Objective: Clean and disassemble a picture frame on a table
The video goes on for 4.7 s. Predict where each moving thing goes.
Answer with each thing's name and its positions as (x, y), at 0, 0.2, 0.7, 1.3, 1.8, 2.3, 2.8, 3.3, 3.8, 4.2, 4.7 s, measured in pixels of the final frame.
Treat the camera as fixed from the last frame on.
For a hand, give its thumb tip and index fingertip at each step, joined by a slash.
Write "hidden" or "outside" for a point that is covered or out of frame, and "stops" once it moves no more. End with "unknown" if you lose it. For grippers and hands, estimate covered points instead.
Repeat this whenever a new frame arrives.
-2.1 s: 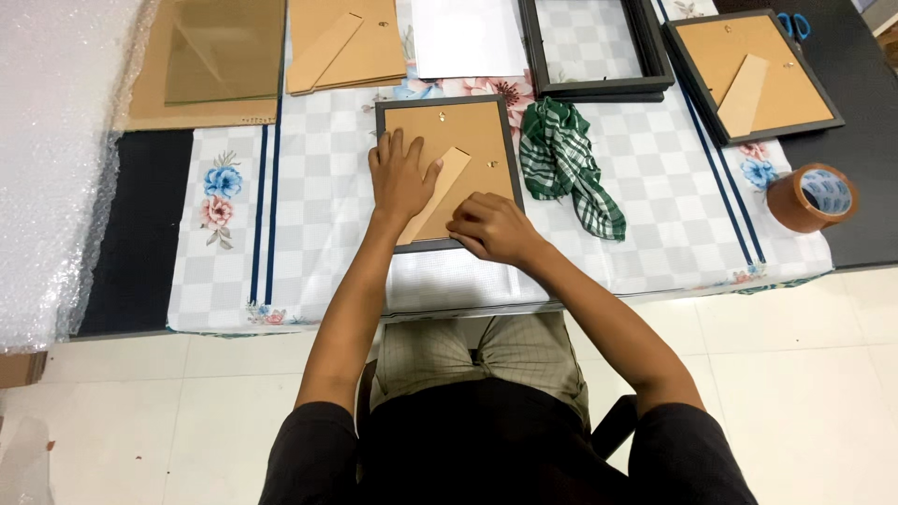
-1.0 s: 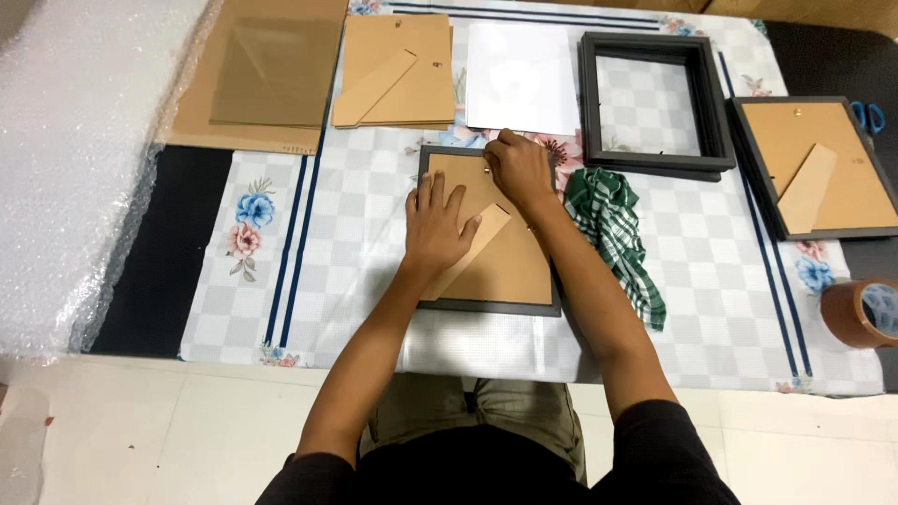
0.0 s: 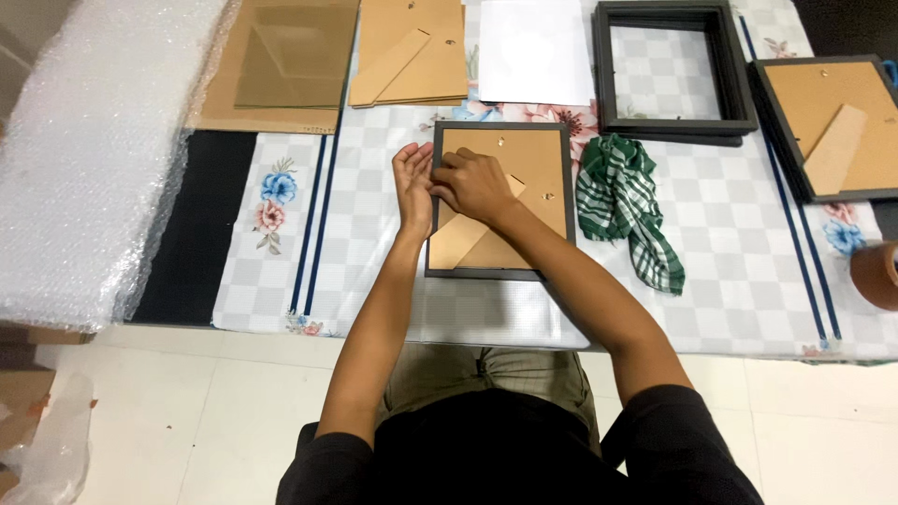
brown backing board with stand: (500, 198) (500, 198) (502, 197) (503, 186) (494, 141) (420, 86) (403, 50) stops
left hand: (429, 184)/(413, 144) (440, 168)/(437, 143) (519, 202)/(511, 178) (516, 189)/(509, 155) (481, 225)/(469, 178) (396, 163)/(393, 128) (376, 111)/(378, 84) (375, 101)/(378, 77) (383, 99)/(386, 74) (448, 151)/(449, 136) (478, 219)/(464, 161)
right hand: (434, 186)/(440, 184) (457, 173)/(463, 174) (563, 184)/(567, 185) (564, 199)/(566, 192) (561, 165)/(551, 151) (467, 105)/(483, 94) (444, 57)/(457, 50) (442, 60)/(456, 54) (456, 61)/(464, 52) (503, 136)/(509, 126) (504, 227)/(534, 152)

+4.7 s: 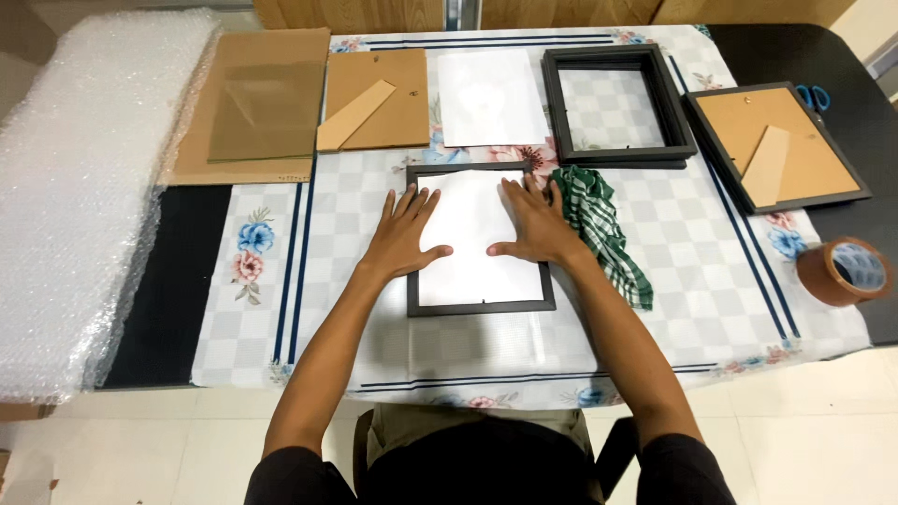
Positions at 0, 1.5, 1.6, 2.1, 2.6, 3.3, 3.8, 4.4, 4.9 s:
white paper sheet: (477, 237) (466, 182) (463, 181) (482, 147) (482, 91) (470, 86) (483, 81) stops
green plaid cloth: (599, 227) (599, 227) (599, 227) (599, 227) (599, 227) (599, 227) (572, 209) (501, 224) (435, 191)
left hand: (458, 248)/(439, 195) (414, 209)/(389, 177) (408, 206)/(384, 177) (428, 162)/(427, 154) (446, 112)/(438, 94) (453, 116)/(448, 104) (444, 149)/(443, 136) (435, 227)/(413, 197) (409, 223)/(394, 189)
right hand: (483, 254)/(504, 182) (522, 191)/(529, 169) (520, 194)/(527, 169) (529, 157)/(529, 146) (513, 114)/(528, 87) (501, 109)/(511, 94) (542, 194)/(539, 139) (505, 213)/(502, 182) (426, 205)/(415, 172)

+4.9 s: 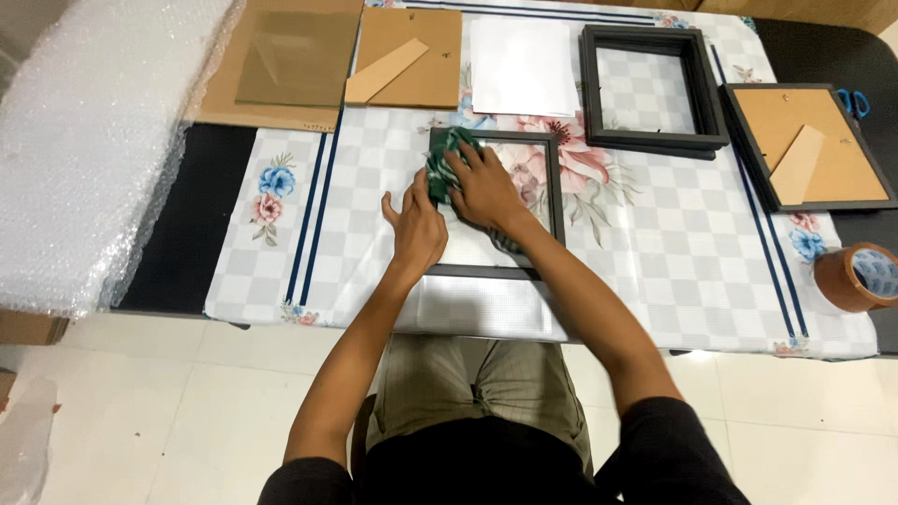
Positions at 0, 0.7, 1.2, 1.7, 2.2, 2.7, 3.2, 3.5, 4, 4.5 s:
green plaid cloth: (463, 175) (517, 244) (483, 169) (528, 223) (472, 221) (483, 160) (515, 220) (456, 197) (527, 150) (509, 260)
left hand: (435, 205)/(424, 168) (438, 206)/(427, 170) (441, 205)/(430, 172) (430, 211)/(427, 171) (430, 209)/(427, 169) (429, 207)/(430, 172) (429, 215)/(428, 174) (430, 212)/(421, 169) (430, 214)/(440, 185) (427, 209)/(433, 181)
right hand: (454, 188)/(446, 153) (515, 244)/(504, 222) (486, 163)/(477, 146) (526, 214)/(520, 196) (477, 230)/(468, 209) (479, 167)/(475, 147) (515, 203)/(521, 181) (457, 198)/(443, 173) (541, 133)/(542, 119) (517, 269)/(517, 240)

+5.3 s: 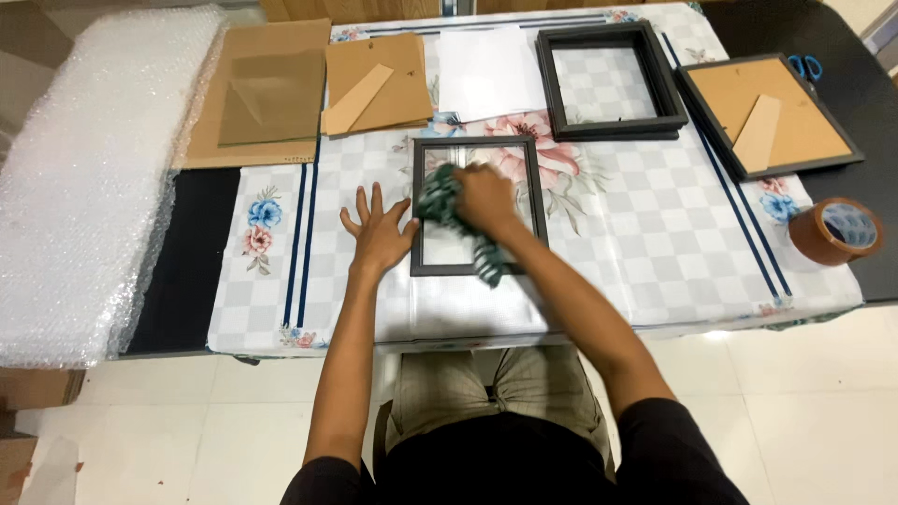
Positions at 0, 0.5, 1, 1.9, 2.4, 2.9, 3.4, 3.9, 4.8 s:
clear glass pane: (477, 205) (477, 205) (478, 203) (478, 202) (477, 204) (474, 194) (472, 190) (481, 164) (486, 153)
green plaid cloth: (455, 210) (601, 182) (597, 166) stops
left hand: (412, 222)/(407, 206) (430, 169)/(409, 157) (420, 160)/(413, 149) (422, 152)/(416, 127) (425, 170)/(418, 135) (426, 163)/(412, 127) (417, 153)/(410, 132) (439, 162)/(430, 142) (505, 223)/(509, 159)
right hand: (460, 199)/(453, 182) (537, 159)/(569, 138) (528, 154)/(547, 131) (538, 140)/(544, 129) (523, 147)/(532, 127) (516, 145)/(526, 113) (518, 157)/(516, 144) (542, 147)/(533, 137) (551, 152)/(551, 131)

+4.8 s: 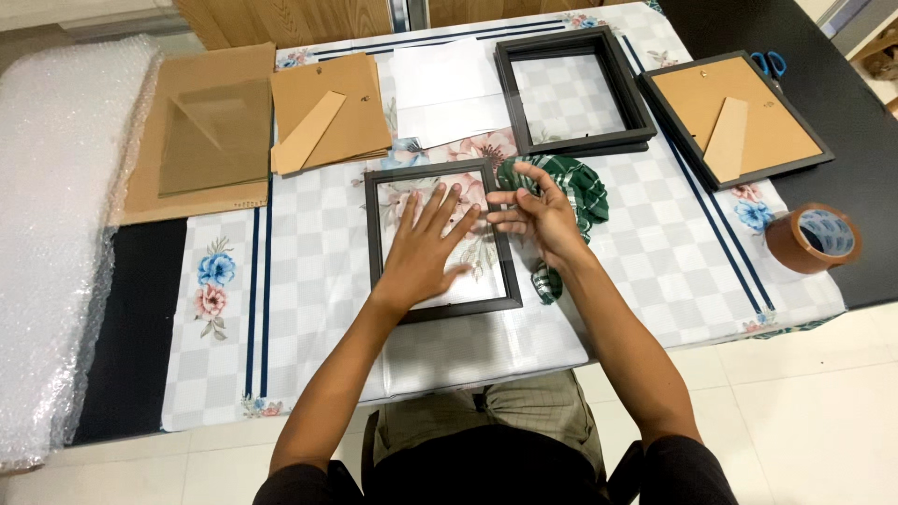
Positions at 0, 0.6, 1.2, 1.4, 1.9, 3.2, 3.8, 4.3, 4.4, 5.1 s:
clear glass pane: (452, 196) (455, 204) (461, 211) (464, 215) (444, 209) (425, 204) (446, 221) (469, 219) (467, 212) (506, 212)
green plaid cloth: (564, 203) (538, 210) (470, 205) (461, 169) (525, 203) (431, 192) (422, 190) (552, 185) (579, 193) (581, 228)
left hand: (477, 275)/(476, 206) (398, 208)/(416, 195) (394, 212)/(418, 199) (401, 215)/(424, 202) (379, 210)/(400, 194) (392, 190)/(414, 174) (408, 194)/(465, 178) (423, 194)/(489, 168) (425, 194)/(491, 164) (456, 174)/(503, 166)
right hand: (520, 191)/(518, 167) (550, 186)/(553, 165) (482, 222)/(477, 188) (453, 186)/(458, 154) (519, 187)/(540, 160) (432, 210)/(431, 163) (427, 213)/(420, 161) (546, 181)/(568, 151) (567, 181)/(595, 171) (580, 242)/(568, 233)

